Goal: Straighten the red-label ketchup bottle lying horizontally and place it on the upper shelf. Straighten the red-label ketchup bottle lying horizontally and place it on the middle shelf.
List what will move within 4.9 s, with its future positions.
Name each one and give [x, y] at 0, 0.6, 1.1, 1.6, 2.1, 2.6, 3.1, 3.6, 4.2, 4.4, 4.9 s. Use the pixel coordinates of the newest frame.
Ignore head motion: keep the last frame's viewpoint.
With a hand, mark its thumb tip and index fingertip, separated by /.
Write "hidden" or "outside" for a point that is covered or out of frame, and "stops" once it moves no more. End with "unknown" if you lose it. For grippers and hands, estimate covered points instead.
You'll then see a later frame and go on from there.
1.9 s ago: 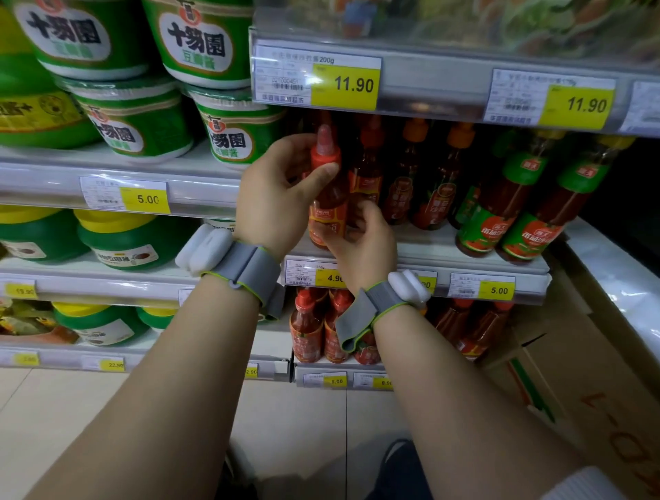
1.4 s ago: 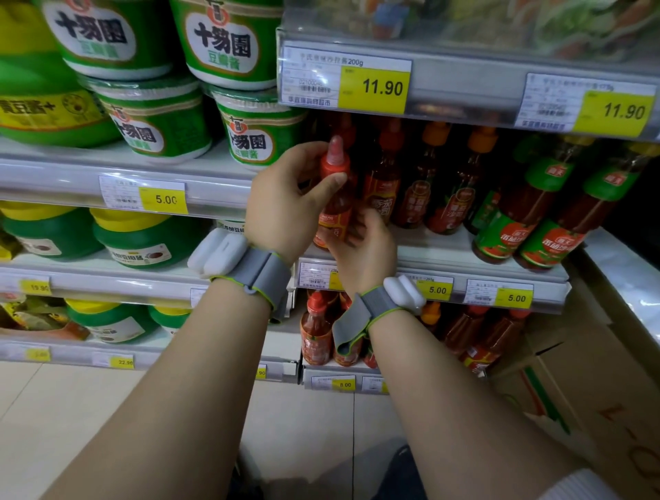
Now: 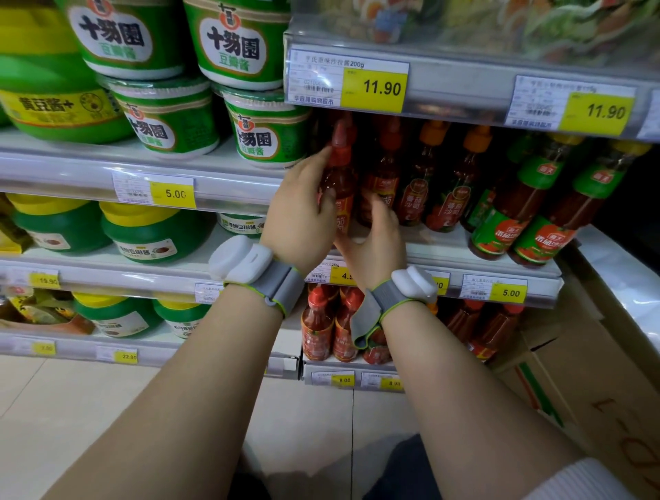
red-label ketchup bottle with red cap: [341, 186] [336, 199] stops
left hand: [324, 191]/[326, 144] [324, 309]/[327, 266] [373, 297]/[374, 218] outside unknown
right hand: [325, 223]/[359, 190] [382, 303]/[425, 246] [458, 316]/[519, 195] outside outside outside outside outside unknown

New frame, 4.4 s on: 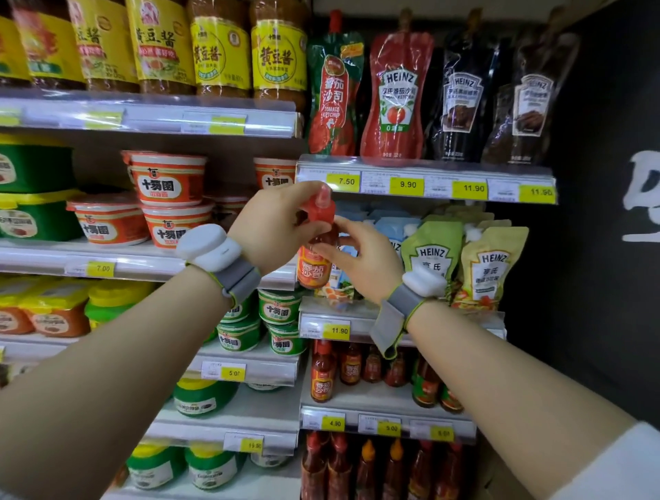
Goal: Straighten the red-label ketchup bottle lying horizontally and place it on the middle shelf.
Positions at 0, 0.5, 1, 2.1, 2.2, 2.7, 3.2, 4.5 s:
red-label ketchup bottle with red cap: [317, 241] [347, 324] [358, 355] [361, 373] [363, 372] [362, 373] [355, 375] [344, 373]
left hand: [326, 224]/[326, 187] [360, 303]/[358, 271] [362, 336]/[358, 309] [353, 370]/[347, 354] [353, 369]/[346, 352] [352, 363]/[344, 351] [346, 362]/[346, 352] [333, 372]/[345, 351]
right hand: [315, 241]/[322, 220] [347, 322]/[352, 297] [349, 385]/[364, 353] [360, 394]/[372, 370] [360, 392]/[374, 368] [356, 392]/[371, 373] [344, 390]/[357, 381] [344, 390]/[361, 363]

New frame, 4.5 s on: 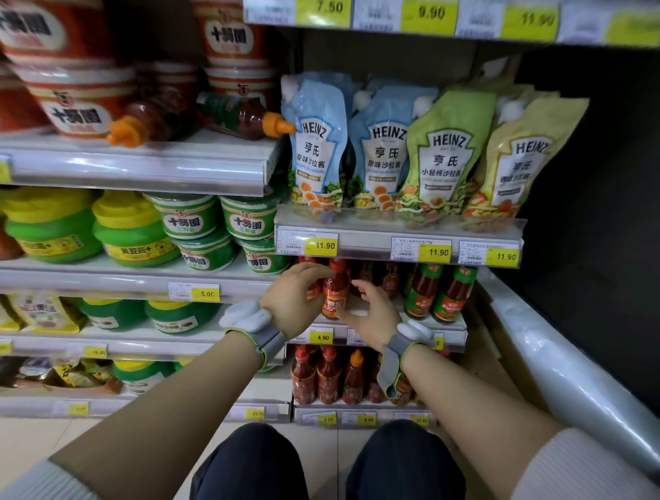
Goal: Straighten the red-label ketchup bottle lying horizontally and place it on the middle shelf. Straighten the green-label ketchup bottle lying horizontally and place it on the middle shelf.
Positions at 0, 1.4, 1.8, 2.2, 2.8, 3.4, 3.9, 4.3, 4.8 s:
green-label ketchup bottle with orange cap: [237, 115] [237, 115] [244, 119] [247, 121] [242, 124] [261, 116] [276, 112] [283, 96] [307, 114]
left hand: [319, 294]/[333, 270] [220, 137]/[231, 108] [230, 130]/[236, 90] [234, 131]/[241, 93] [230, 139]/[236, 92] [249, 136]/[249, 81] [281, 141]/[265, 76] [289, 124]/[276, 50] [316, 120]/[316, 74]
right hand: [333, 311]/[351, 281] [271, 164]/[270, 118] [262, 132]/[258, 105] [264, 127]/[260, 108] [251, 127]/[261, 117] [270, 111]/[270, 89] [269, 94]/[275, 69] [289, 117]/[290, 48] [309, 137]/[325, 77]

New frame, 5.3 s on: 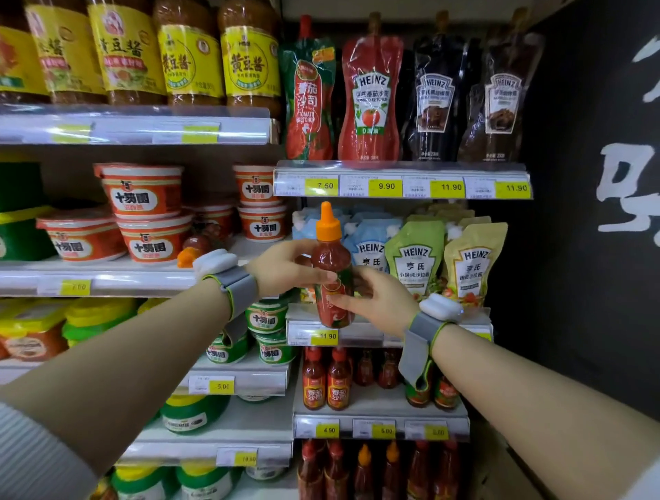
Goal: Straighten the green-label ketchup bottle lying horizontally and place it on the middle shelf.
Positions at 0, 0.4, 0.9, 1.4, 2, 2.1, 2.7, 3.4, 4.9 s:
green-label ketchup bottle with orange cap: [332, 273] [355, 317] [369, 367] [381, 386] [390, 379] [390, 378] [390, 377] [392, 379] [387, 387]
left hand: [334, 278]/[338, 258] [356, 290]/[356, 281] [366, 336]/[365, 319] [372, 369]/[373, 348] [382, 376]/[380, 354] [382, 377]/[380, 356] [384, 369]/[377, 357] [395, 361]/[386, 362] [385, 385]/[377, 371]
right hand: [327, 294]/[336, 274] [349, 337]/[356, 317] [364, 385]/[371, 362] [377, 405]/[384, 379] [383, 405]/[399, 378] [383, 405]/[397, 382] [385, 399]/[401, 384] stops

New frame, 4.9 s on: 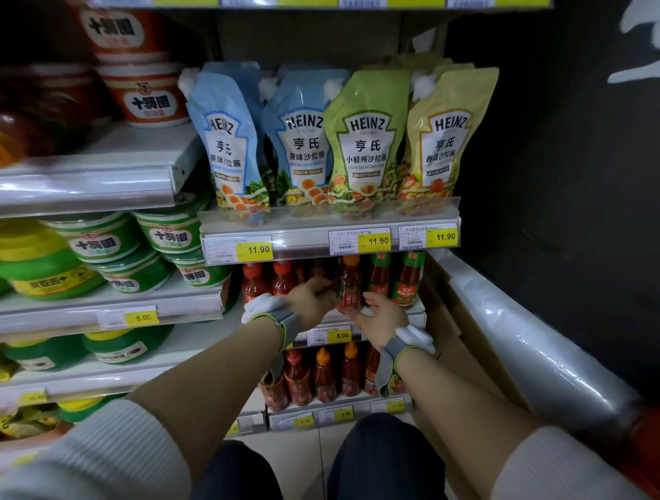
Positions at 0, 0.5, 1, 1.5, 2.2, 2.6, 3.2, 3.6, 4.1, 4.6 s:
green-label ketchup bottle with orange cap: [36, 129] [36, 129] [36, 129] [36, 129] [30, 118] [40, 131] [52, 140] [76, 141] [101, 115] [117, 92]
left hand: [337, 297]/[329, 282] [308, 308]/[302, 283] [240, 278]/[239, 249] [104, 192]/[104, 164] [9, 132]/outside [23, 142]/outside [29, 153]/outside [36, 160]/[35, 111] [67, 122]/[63, 73] [86, 84]/[66, 40]
right hand: [340, 307]/[360, 294] [319, 312]/[341, 287] [269, 302]/[297, 262] [180, 228]/[208, 178] [90, 146]/[105, 104] [56, 137]/[52, 89] [55, 135]/[8, 84] [77, 139]/[36, 89] [79, 135]/[66, 94] [80, 119]/[99, 75]

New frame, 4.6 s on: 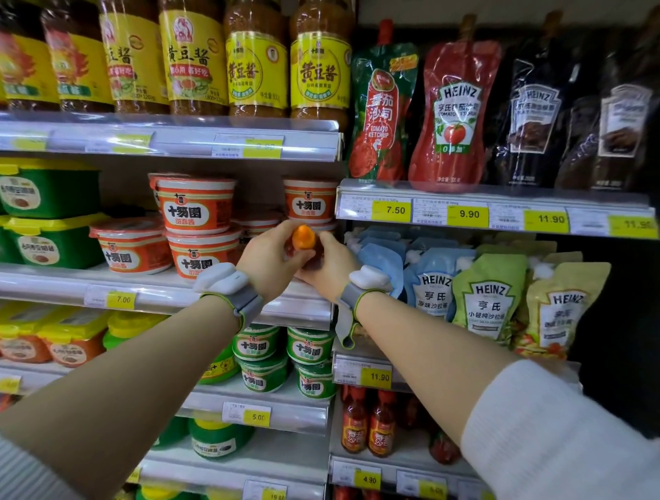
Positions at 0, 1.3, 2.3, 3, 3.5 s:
green-label ketchup bottle with orange cap: [306, 245] [373, 318] [430, 420] [428, 435] [421, 427]
left hand: [312, 252]/[308, 227] [376, 285]/[370, 259] [439, 389]/[427, 375] [424, 425]/[422, 415] [421, 425]/[413, 400]
right hand: [292, 266]/[307, 239] [370, 361]/[375, 312] [422, 456]/[434, 414] [423, 468]/[435, 431] [413, 452]/[432, 437]

